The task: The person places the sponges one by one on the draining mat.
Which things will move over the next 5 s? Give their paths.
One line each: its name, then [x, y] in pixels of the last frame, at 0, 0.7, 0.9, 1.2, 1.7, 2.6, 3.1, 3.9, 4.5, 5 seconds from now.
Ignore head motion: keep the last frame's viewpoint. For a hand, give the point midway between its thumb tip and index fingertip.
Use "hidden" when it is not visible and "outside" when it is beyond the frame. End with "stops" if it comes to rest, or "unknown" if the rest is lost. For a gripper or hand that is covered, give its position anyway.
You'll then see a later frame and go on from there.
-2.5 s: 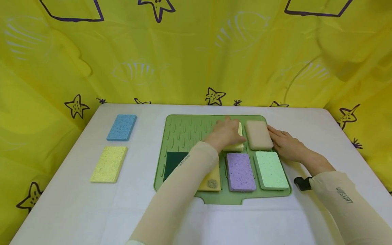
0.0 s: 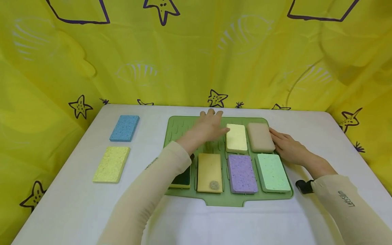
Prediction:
left hand: [229, 120] [210, 117] [204, 117] [193, 117] [177, 120] [152, 123] [143, 123] [137, 125] stops

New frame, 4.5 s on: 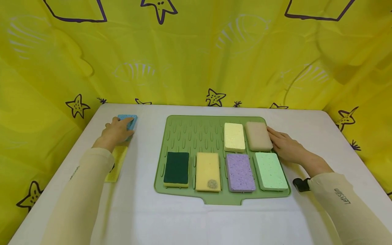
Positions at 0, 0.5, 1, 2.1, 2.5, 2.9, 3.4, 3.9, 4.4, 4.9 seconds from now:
blue sponge: [123, 127] [123, 127] [128, 126] [148, 121] [153, 121] [157, 122] [161, 126] [165, 127] [171, 127] [176, 127]
left hand: [135, 125] [134, 124] [138, 121] [158, 117] [164, 116] [166, 115] [171, 116] [175, 119] [182, 118] [187, 119]

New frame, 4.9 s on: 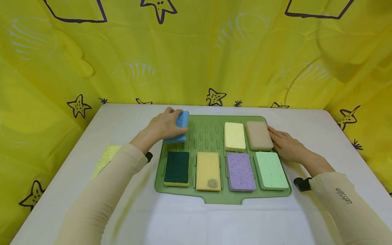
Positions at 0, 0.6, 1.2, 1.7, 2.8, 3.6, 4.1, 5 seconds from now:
blue sponge: [176, 127] [185, 129] [194, 131] [201, 133] [209, 135] stops
left hand: [187, 119] [196, 120] [206, 124] [212, 125] [220, 130] [217, 124] [208, 121] [182, 123]

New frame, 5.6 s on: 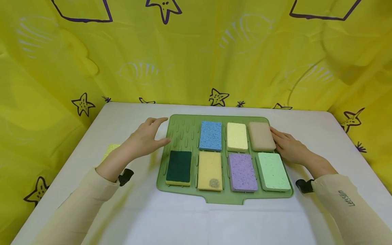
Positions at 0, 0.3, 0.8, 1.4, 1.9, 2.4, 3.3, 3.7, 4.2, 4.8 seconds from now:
speckled yellow sponge: [111, 151] [111, 151] [111, 151] [111, 151] [111, 151] [111, 151] [113, 162] [112, 162] [115, 160] [126, 152]
left hand: [170, 129] [161, 134] [149, 140] [141, 152] [135, 162] [130, 165] [128, 166] [128, 165] [131, 161] [141, 154]

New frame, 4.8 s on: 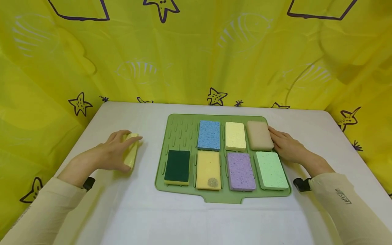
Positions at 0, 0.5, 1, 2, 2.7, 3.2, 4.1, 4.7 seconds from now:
speckled yellow sponge: [124, 152] [132, 147] [139, 145] [157, 134] [170, 131] [176, 132] [180, 135] [180, 135]
left hand: [139, 153] [145, 145] [150, 143] [168, 133] [182, 130] [188, 132] [193, 135] unknown

